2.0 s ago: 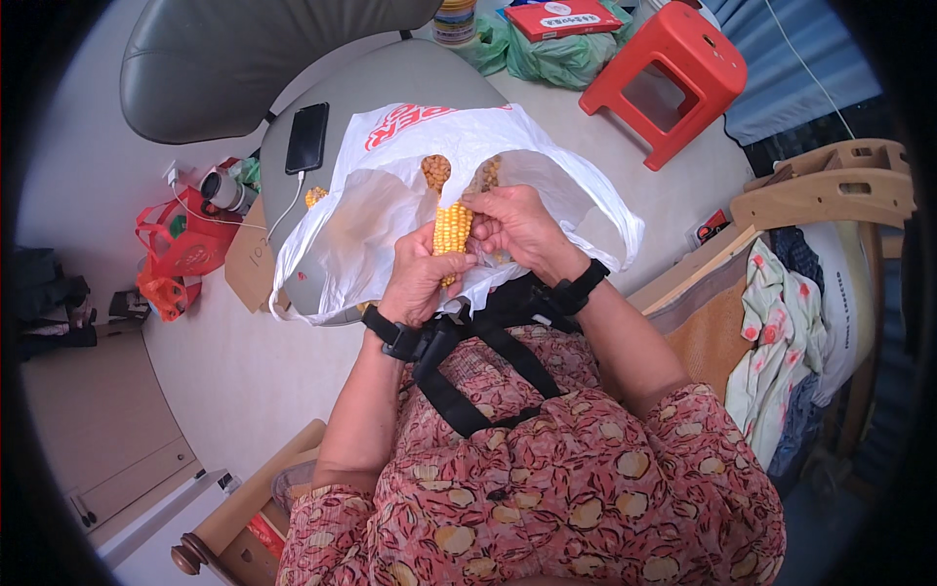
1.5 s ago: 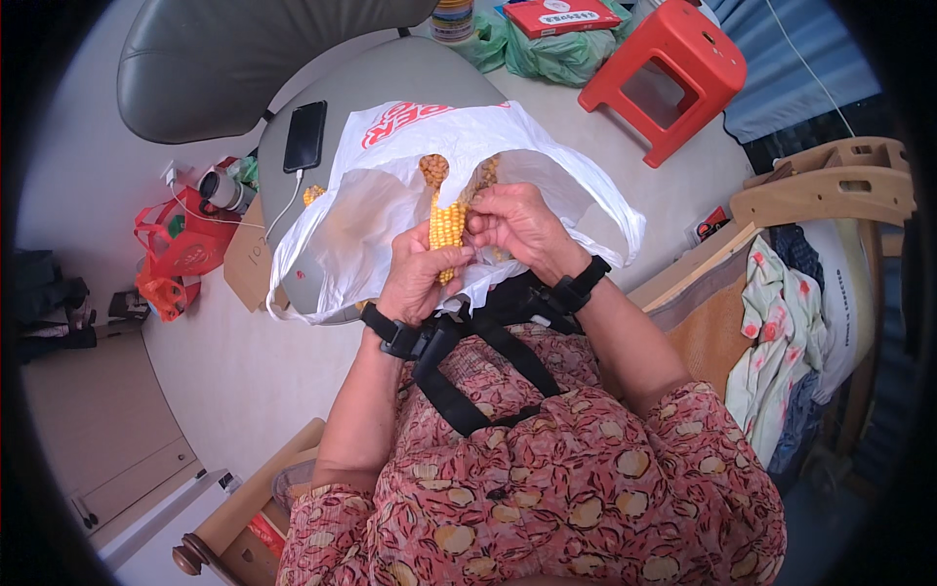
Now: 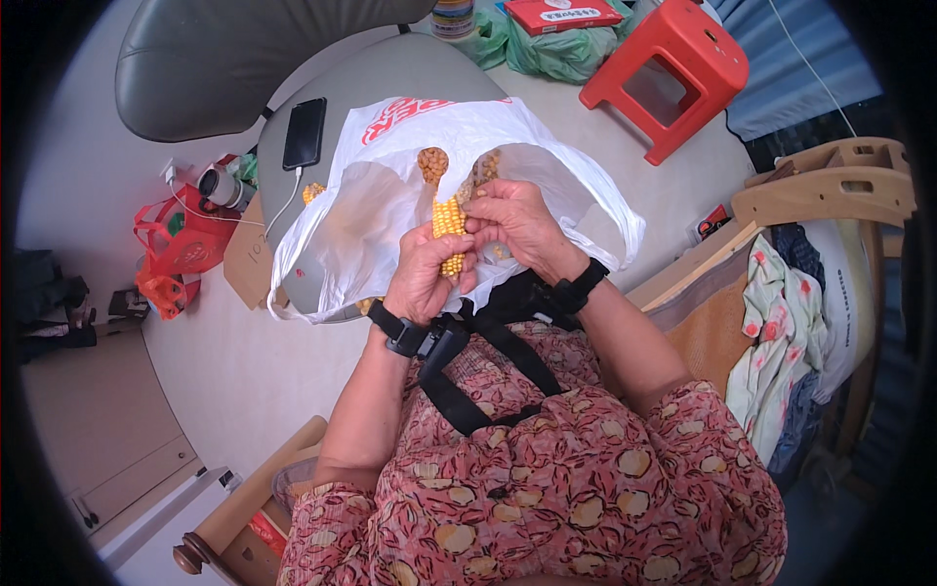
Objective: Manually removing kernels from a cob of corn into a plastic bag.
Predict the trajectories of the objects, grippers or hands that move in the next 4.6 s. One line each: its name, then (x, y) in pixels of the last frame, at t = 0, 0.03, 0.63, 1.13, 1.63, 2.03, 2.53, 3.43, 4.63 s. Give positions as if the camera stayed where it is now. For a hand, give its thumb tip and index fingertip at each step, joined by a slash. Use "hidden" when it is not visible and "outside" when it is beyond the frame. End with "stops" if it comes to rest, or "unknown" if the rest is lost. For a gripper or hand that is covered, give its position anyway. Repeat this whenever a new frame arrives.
right hand: (469, 201)/(468, 203) (470, 203)/(468, 203) (463, 208)/(469, 206) (473, 208)/(472, 207) (474, 204)/(470, 205) (471, 195)/(467, 197) (470, 209)/(470, 207) (478, 190)/(474, 172) (466, 196)/(470, 206)

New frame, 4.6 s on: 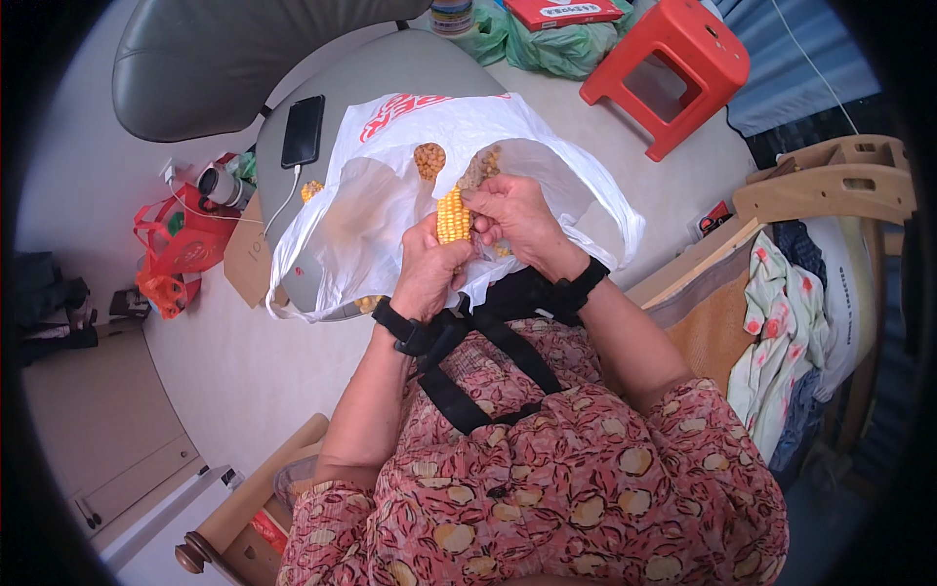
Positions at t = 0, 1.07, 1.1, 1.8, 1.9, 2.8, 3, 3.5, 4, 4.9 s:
left hand: (472, 248)/(477, 226) (470, 241)/(472, 223) (470, 240)/(472, 222) (467, 239)/(471, 221) (468, 241)/(470, 223) (468, 244)/(472, 223) (468, 249)/(475, 224) (469, 251)/(474, 228) (431, 199)/(468, 212) (433, 200)/(470, 229)
right hand: (465, 192)/(469, 203) (467, 196)/(466, 197) (468, 196)/(466, 197) (462, 204)/(463, 214) (465, 204)/(464, 213) (466, 207)/(463, 210) (457, 213)/(463, 217) (464, 216)/(470, 222) (467, 201)/(467, 209) (457, 209)/(464, 211)

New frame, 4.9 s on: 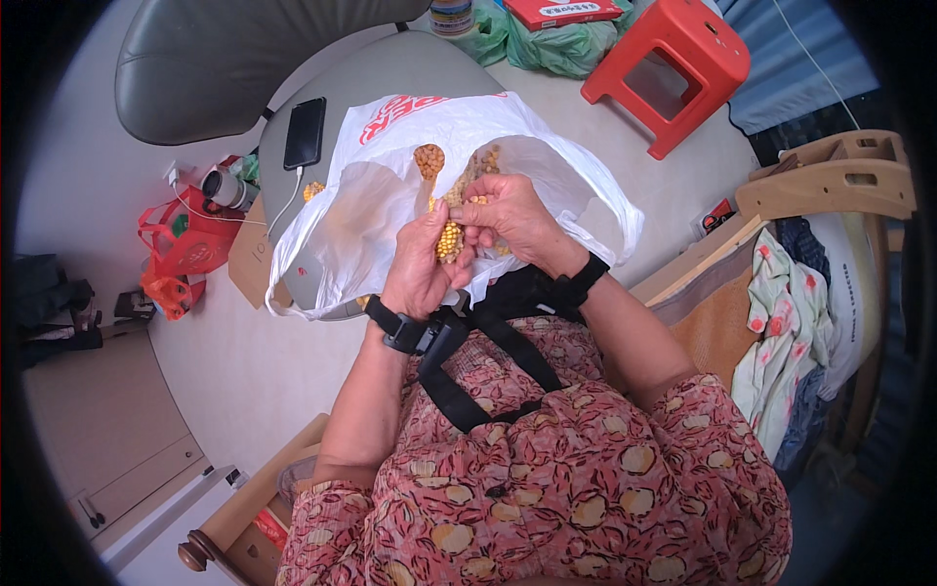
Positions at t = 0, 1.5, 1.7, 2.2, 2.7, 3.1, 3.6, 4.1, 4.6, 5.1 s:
partly shelled yellow corn cob: (451, 227) (450, 224) (451, 225) (450, 224) (452, 224) (435, 213) (442, 222) stops
left hand: (432, 199)/(469, 227) (428, 197)/(469, 225) (433, 200)/(469, 226) (425, 195)/(468, 222) (430, 198)/(469, 227) (413, 193)/(450, 204) (420, 196)/(461, 208) stops
right hand: (456, 208)/(463, 209) (464, 211)/(465, 214) (464, 217)/(466, 217) (463, 207)/(465, 210) (467, 212)/(467, 213) (463, 193)/(458, 187) (452, 211)/(459, 221) stops

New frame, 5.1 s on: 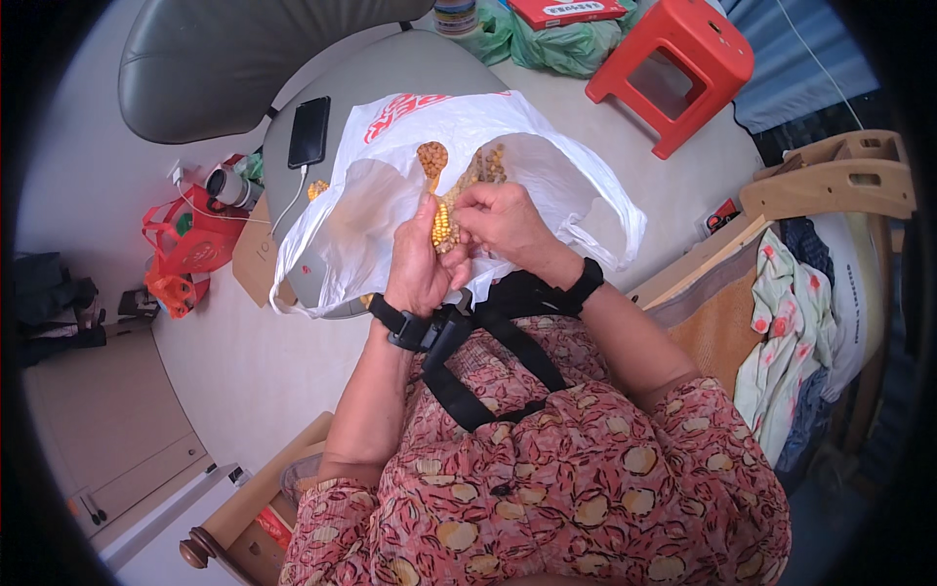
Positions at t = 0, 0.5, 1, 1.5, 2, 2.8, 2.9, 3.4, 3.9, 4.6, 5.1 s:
left hand: (425, 196)/(462, 210) (427, 197)/(467, 210) (436, 197)/(476, 216) (425, 196)/(469, 210) (428, 196)/(472, 219) (426, 192)/(468, 200) (426, 192)/(469, 203) (429, 176)/(462, 187) (442, 196)/(467, 198) (433, 193)/(467, 203) (431, 195)/(468, 208)
right hand: (459, 214)/(459, 218) (463, 217)/(462, 221) (457, 202)/(465, 216) (466, 205)/(470, 216) (460, 214)/(464, 220) (455, 205)/(462, 213) (454, 206)/(461, 215) (465, 196)/(461, 196) (456, 205)/(464, 209) stops

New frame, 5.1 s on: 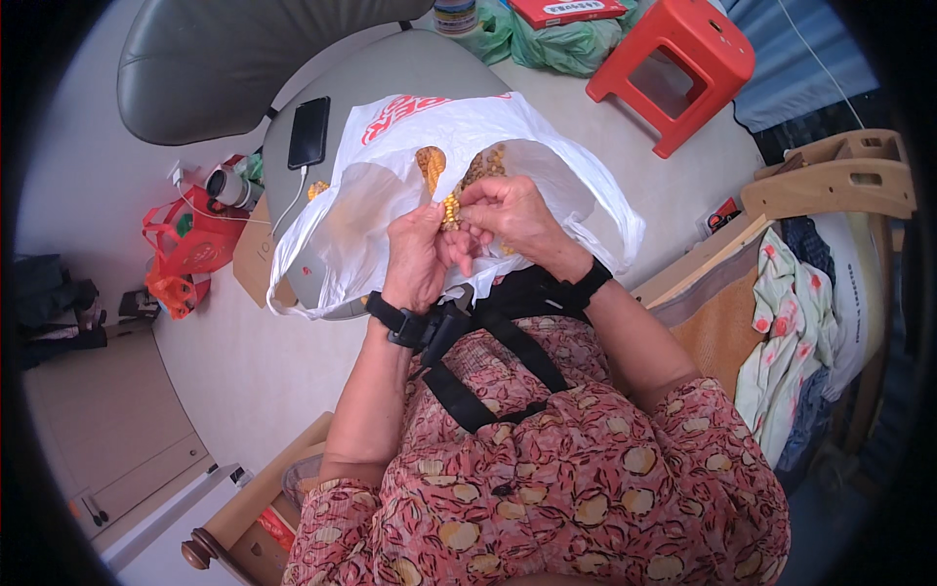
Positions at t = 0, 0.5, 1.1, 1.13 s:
left hand: (431, 196)/(469, 209) (458, 215)/(473, 210) (444, 211)/(462, 213) (445, 211)/(462, 213)
right hand: (465, 213)/(459, 210) (468, 210)/(465, 218) (475, 197)/(473, 203) (476, 195)/(472, 197)

